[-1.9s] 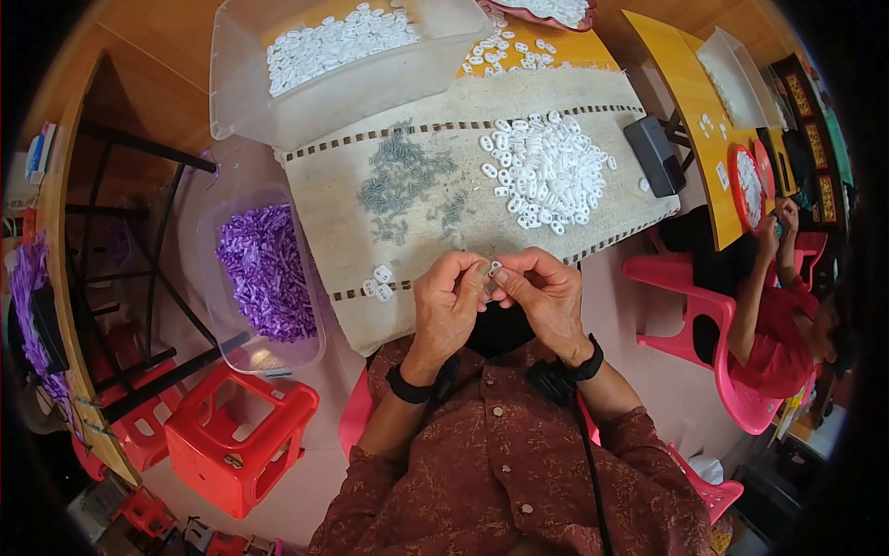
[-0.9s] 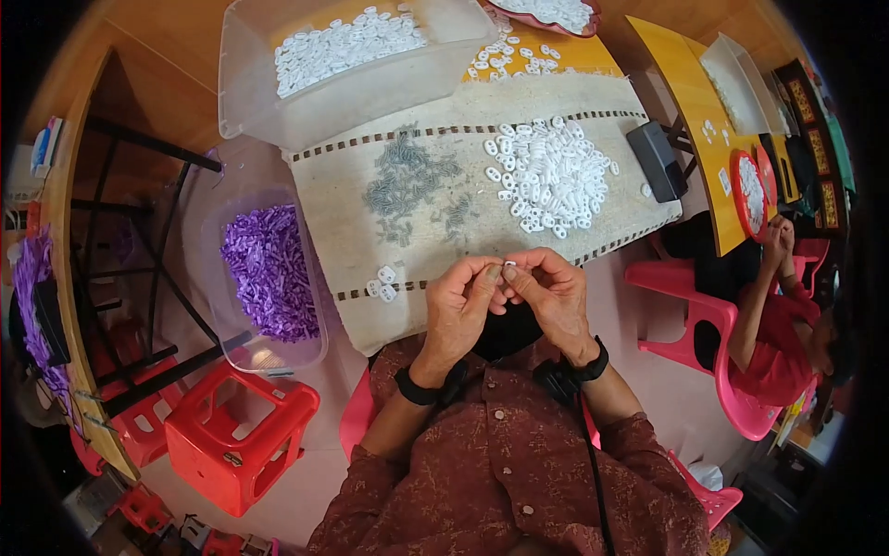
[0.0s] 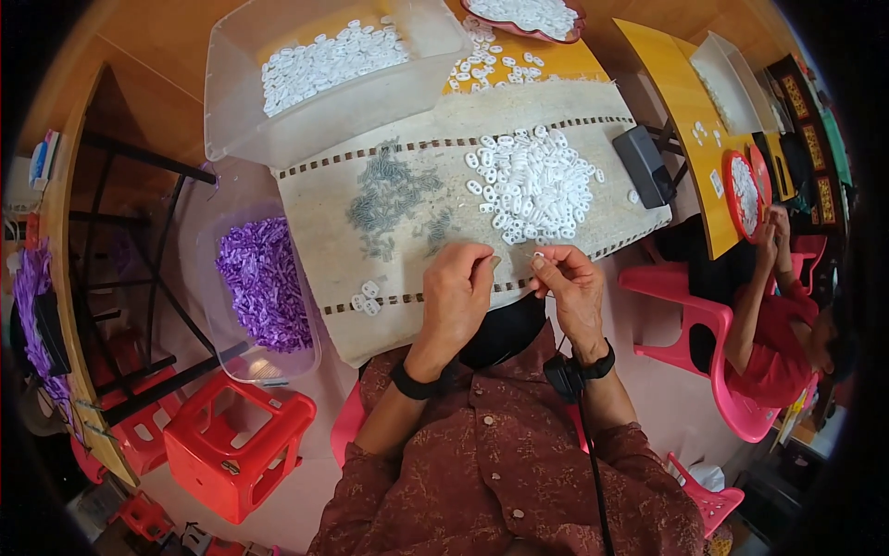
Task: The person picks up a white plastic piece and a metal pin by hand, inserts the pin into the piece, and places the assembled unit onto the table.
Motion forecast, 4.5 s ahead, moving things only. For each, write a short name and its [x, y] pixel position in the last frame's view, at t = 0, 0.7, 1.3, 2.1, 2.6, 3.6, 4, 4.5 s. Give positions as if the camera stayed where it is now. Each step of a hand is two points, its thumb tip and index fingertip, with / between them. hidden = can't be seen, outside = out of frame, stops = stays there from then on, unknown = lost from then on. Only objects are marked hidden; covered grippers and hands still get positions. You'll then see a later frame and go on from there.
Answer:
white oval plastic piece: [538, 256] [540, 256] [536, 259] [519, 266] [515, 269] [509, 276] stops
left hand: [489, 259]/[487, 250] [501, 246]/[499, 220] [491, 253]/[485, 240] [496, 279]/[502, 255] [500, 284]/[502, 261] [486, 286]/[491, 255] [490, 291]/[494, 260] [490, 293]/[496, 264]
right hand: [538, 260]/[536, 255] [541, 262]/[538, 255] [537, 265]/[534, 258] [523, 273]/[517, 263] [519, 275]/[514, 267] [513, 284]/[508, 274] [511, 286]/[507, 278] [509, 285]/[505, 281]

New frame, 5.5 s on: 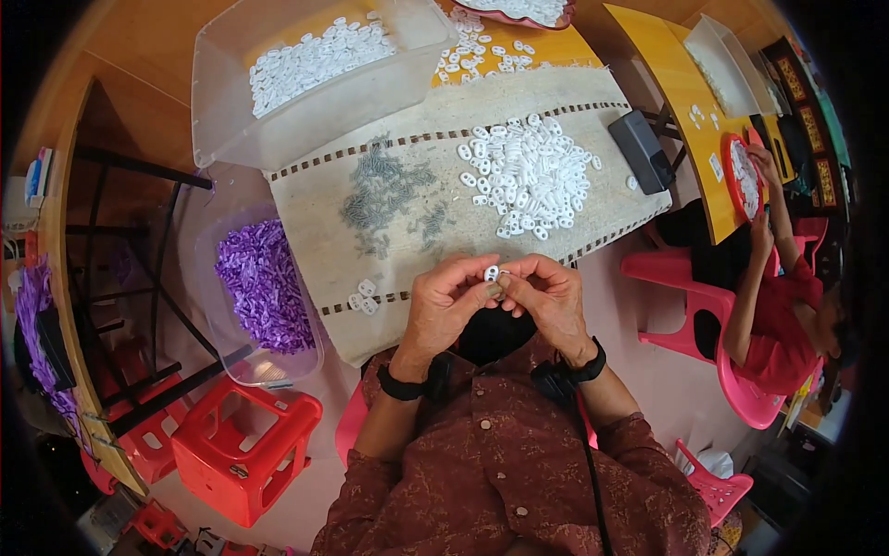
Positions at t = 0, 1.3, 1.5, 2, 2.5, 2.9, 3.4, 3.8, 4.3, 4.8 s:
white oval plastic piece: [492, 274] [489, 286] [491, 288] [489, 296] [491, 295] [496, 295] [489, 280] [486, 279] hidden hidden
left hand: [492, 286]/[496, 261] [487, 298]/[494, 277] [487, 299]/[494, 279] [485, 304]/[494, 286] [489, 304]/[496, 287] [495, 304]/[502, 288] [491, 293]/[495, 268] [493, 292]/[498, 268] [302, 104]/[303, 89] [387, 200]/[385, 181]
right hand: [507, 278]/[501, 273] [505, 287]/[500, 286] [503, 291]/[504, 288] [501, 299]/[501, 297] [500, 296]/[501, 295] [502, 293]/[502, 295] [503, 282]/[495, 283] [502, 285]/[495, 284] [501, 281]/[495, 280] [522, 259]/[520, 257]

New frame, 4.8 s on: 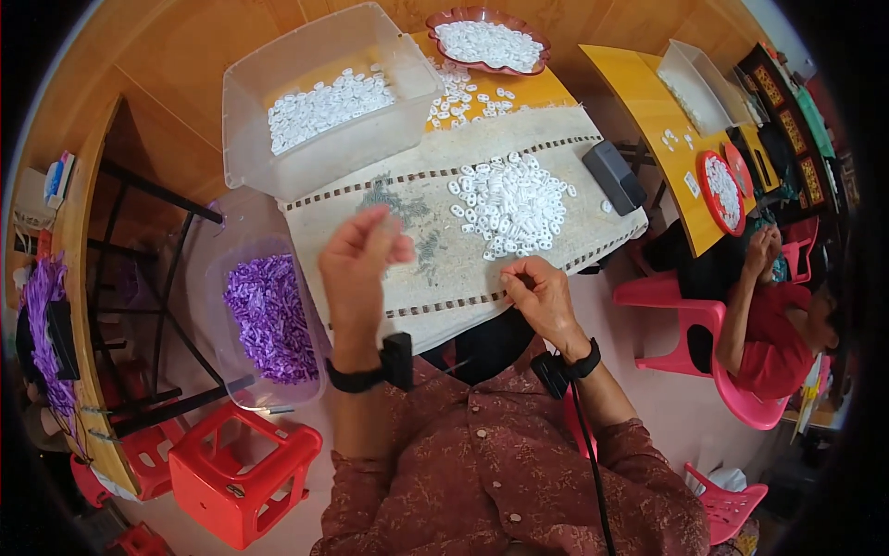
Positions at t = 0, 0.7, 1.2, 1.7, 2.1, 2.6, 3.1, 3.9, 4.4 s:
white oval plastic piece: hidden hidden [487, 292] [477, 315] [483, 305] [481, 301] [480, 293] [476, 289] [460, 286]
left hand: [387, 223]/[385, 209] [492, 309]/[494, 303] [477, 296]/[481, 293] [469, 311]/[478, 316] [452, 307]/[452, 312] [427, 277]/[425, 276] [429, 276]/[425, 272] [432, 281]/[426, 277] [435, 288]/[442, 282]
right hand: [507, 279]/[506, 278] [502, 257]/[506, 253] [493, 297]/[489, 289] [483, 324]/[477, 306] [486, 313]/[484, 310] [483, 307]/[483, 304] [482, 299]/[484, 298] [477, 294]/[479, 292] [466, 290]/[461, 287]

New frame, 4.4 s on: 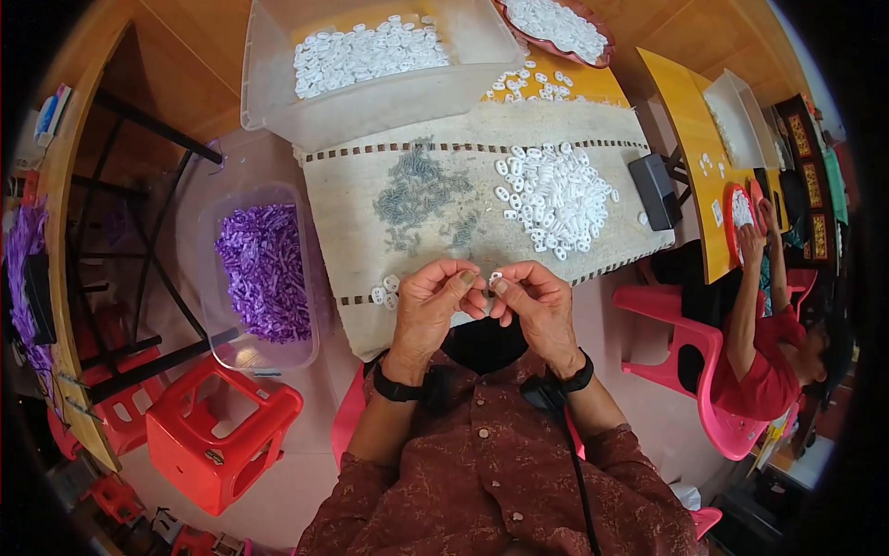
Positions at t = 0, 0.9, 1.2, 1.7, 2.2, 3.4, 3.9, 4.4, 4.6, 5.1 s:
white oval plastic piece: [496, 277] [492, 277] [491, 278] [492, 283] [499, 278] [501, 278] [510, 274] [538, 265] stops
left hand: [468, 275]/[475, 268] [473, 277]/[482, 274] [475, 279]/[483, 274] [479, 284]/[484, 283] [484, 279]/[486, 272] [485, 278]/[487, 279] [480, 273]/[485, 273] [449, 268]/[448, 260] [420, 265]/[421, 257] [370, 263]/[368, 255]
right hand: [502, 283]/[496, 278] [499, 283]/[493, 276] [499, 285]/[493, 279] [497, 291]/[493, 289] [506, 286]/[499, 277] [507, 284]/[499, 277] [513, 279]/[510, 276] [539, 270]/[537, 268] stops

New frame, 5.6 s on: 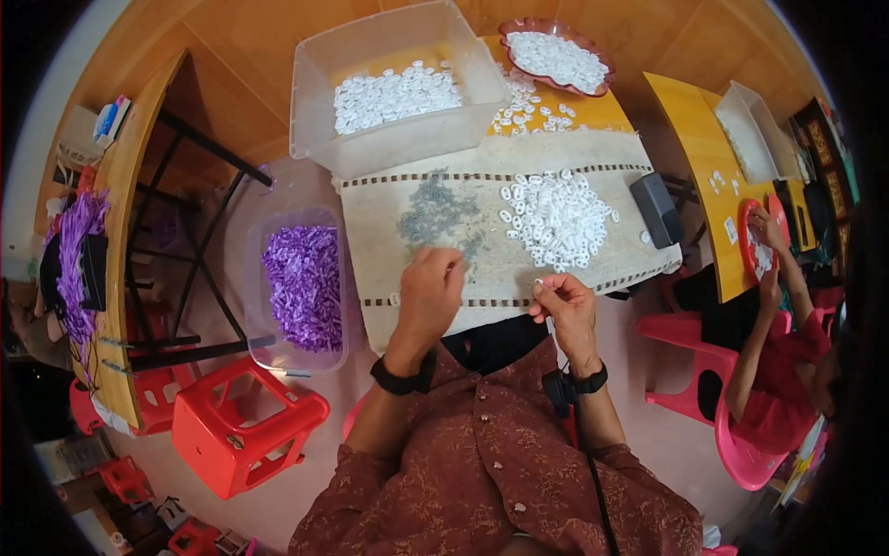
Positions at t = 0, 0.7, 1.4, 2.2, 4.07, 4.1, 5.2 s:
white oval plastic piece: [538, 282] [542, 279] [525, 287] [510, 280] [509, 288] stops
left hand: [454, 263]/[456, 256] [496, 231]/[501, 228] [494, 294]/[500, 276] [484, 286]/[498, 275] [490, 298]/[496, 273] [490, 298]/[497, 274] [497, 303]/[503, 282]
right hand: [540, 286]/[538, 286] [542, 286]/[543, 284] [527, 294]/[525, 290] [512, 287]/[510, 284] [510, 295]/[510, 289] stops

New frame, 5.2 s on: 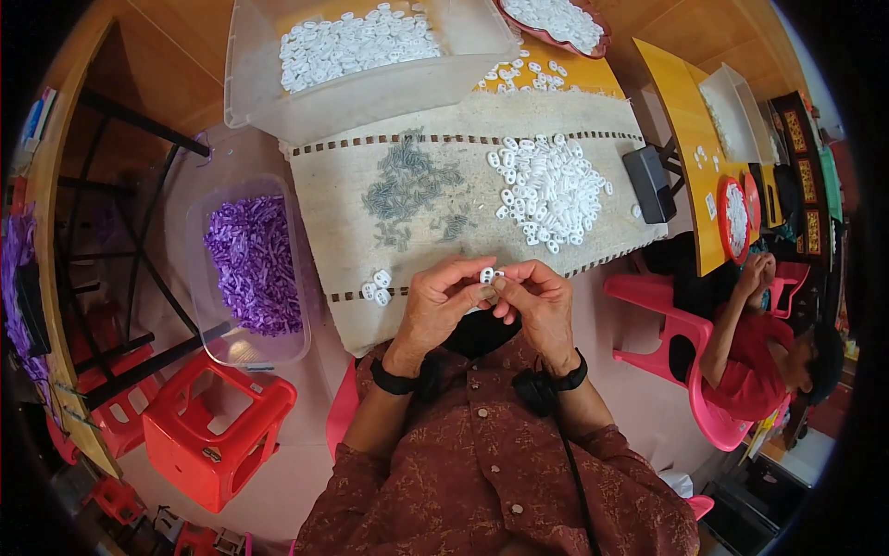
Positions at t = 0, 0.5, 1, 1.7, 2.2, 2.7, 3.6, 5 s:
left hand: [487, 288]/[493, 264] [487, 290]/[494, 264] [486, 288]/[490, 262] [485, 296]/[491, 276] [483, 296]/[489, 277] [486, 294]/[491, 279] [396, 113]/[385, 96] [450, 279]/[451, 270]
right hand: [502, 281]/[500, 276] [503, 281]/[499, 276] [499, 277]/[495, 275] [503, 286]/[498, 284] [498, 286]/[495, 288] [496, 284]/[495, 289] [511, 283]/[504, 282] [508, 232]/[507, 230]

